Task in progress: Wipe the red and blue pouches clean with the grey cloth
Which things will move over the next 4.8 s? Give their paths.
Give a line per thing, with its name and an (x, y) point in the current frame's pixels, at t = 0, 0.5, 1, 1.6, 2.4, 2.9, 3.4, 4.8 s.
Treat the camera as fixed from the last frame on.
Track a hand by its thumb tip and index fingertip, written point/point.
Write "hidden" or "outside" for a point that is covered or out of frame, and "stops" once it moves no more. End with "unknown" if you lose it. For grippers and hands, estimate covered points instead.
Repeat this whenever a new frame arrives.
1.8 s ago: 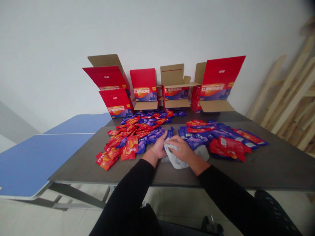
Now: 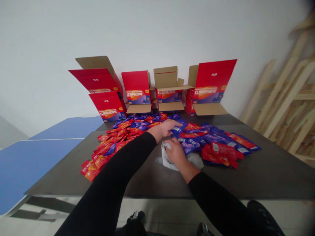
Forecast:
blue pouch: (179, 127) (197, 130) (194, 132) stops
red pouch: hidden hidden hidden hidden (166, 114) (160, 119) (149, 138) (160, 150)
left hand: (183, 125)/(182, 125) (200, 131)/(196, 128) (178, 120)/(177, 121) (168, 120)/(168, 117) (164, 117)/(165, 117) (158, 125)/(159, 123) (151, 142)/(151, 137) (158, 142)/(166, 147)
right hand: (167, 146)/(163, 143) (167, 147)/(162, 141) (168, 148)/(162, 145) (167, 149)/(162, 147) (167, 149)/(163, 146) (168, 146)/(164, 144) (168, 144)/(165, 142) (172, 141)/(169, 136)

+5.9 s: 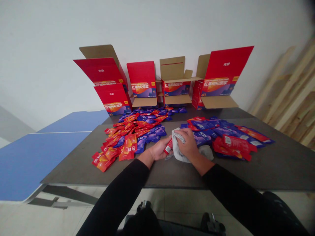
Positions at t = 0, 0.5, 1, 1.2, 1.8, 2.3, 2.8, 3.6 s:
grey cloth: (179, 147) (186, 141) (185, 143) (184, 146) (174, 156) (174, 155) (179, 150) (181, 148)
red pouch: (169, 146) (166, 136) (163, 135) (165, 137) (165, 134) (167, 136) (168, 147) (163, 138)
left hand: (173, 135)/(179, 141) (164, 132)/(174, 133) (165, 134)/(167, 129) (165, 135)/(167, 130) (162, 128)/(172, 133) (169, 132)/(171, 138) (175, 135)/(179, 138) (165, 135)/(169, 130)
right hand: (178, 137)/(173, 132) (187, 127)/(187, 125) (186, 129)/(185, 129) (184, 132)/(183, 133) (170, 152)/(162, 148) (170, 149)/(162, 147) (176, 139)/(171, 135) (180, 137)/(176, 134)

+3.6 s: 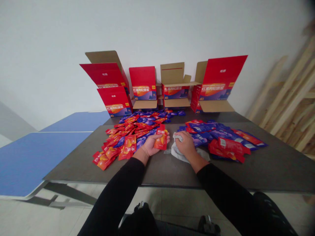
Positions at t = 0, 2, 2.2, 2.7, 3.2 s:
grey cloth: (179, 149) (177, 152) (177, 152) (177, 147) (174, 143)
red pouch: (161, 139) (184, 127) (181, 128) (178, 126) (178, 126)
left hand: (163, 137)/(168, 132) (184, 128)/(182, 130) (179, 129)/(179, 132) (155, 136)/(156, 137) (156, 138)/(153, 135)
right hand: (178, 139)/(174, 136) (174, 142)/(171, 141) (174, 141)/(171, 140) (175, 136)/(174, 131) (171, 131)/(172, 130)

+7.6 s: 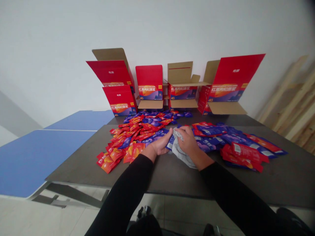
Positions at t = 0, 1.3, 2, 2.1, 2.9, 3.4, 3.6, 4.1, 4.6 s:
blue pouch: (170, 141) (171, 139) (168, 131) (165, 131) (171, 136) (171, 136) (169, 131) (171, 140) (165, 131)
left hand: (172, 129)/(180, 137) (171, 130)/(178, 135) (167, 129)/(168, 128) (165, 128)/(165, 127) (170, 129)/(177, 132) (170, 129)/(176, 134) (167, 127)/(174, 130) (175, 132)/(179, 133) (162, 126)/(166, 125)
right hand: (179, 137)/(173, 130) (181, 136)/(176, 130) (182, 132)/(178, 128) (181, 134)/(177, 129) (179, 141)/(170, 134) (184, 132)/(181, 126) (173, 145)/(165, 141) (178, 135)/(175, 131) (175, 141)/(173, 140)

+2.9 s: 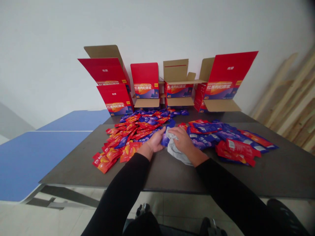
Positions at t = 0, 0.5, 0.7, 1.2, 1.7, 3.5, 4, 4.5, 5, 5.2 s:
blue pouch: (167, 134) (167, 134) (165, 129) (168, 138) (162, 130) hidden (210, 118) stops
blue pouch: hidden hidden hidden hidden hidden hidden (160, 137) (163, 133) (158, 130) (159, 134)
left hand: (167, 127)/(174, 131) (166, 127)/(172, 132) (163, 126)/(171, 128) (171, 130)/(176, 131) (158, 125)/(163, 124) (200, 115)/(199, 117) (163, 135)/(159, 133) (167, 141)/(163, 132) (163, 133)/(160, 129) (160, 129)/(162, 128)
right hand: (175, 139)/(166, 133) (180, 130)/(177, 125) (169, 143)/(162, 140) (175, 134)/(171, 129) (172, 139)/(170, 138) unknown

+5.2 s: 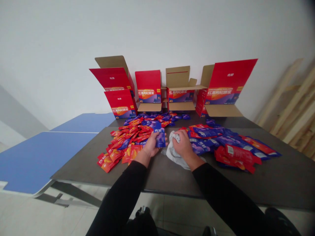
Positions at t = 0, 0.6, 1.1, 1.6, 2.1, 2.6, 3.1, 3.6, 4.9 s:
grey cloth: (174, 151) (171, 157) (175, 151) (178, 149) (169, 158) (176, 149) (179, 147) (173, 156) (178, 148)
blue pouch: (159, 137) (164, 134) (165, 146) (162, 139) (162, 136) (165, 144) (161, 139) (160, 138) (163, 143)
left hand: (160, 133)/(162, 132) (163, 131)/(169, 133) (170, 137)/(172, 136) (159, 131)/(167, 134) (164, 133)/(169, 137) (168, 136)/(169, 143) (163, 134)/(164, 134) (155, 130)/(164, 131) (161, 132)/(169, 136)
right hand: (174, 139)/(172, 134) (168, 150)/(158, 146) (175, 142)/(168, 135) (179, 135)/(176, 130) (165, 150)/(157, 145) (175, 136)/(173, 131) (179, 133)/(178, 130) (169, 146)/(164, 142) (178, 136)/(175, 131)

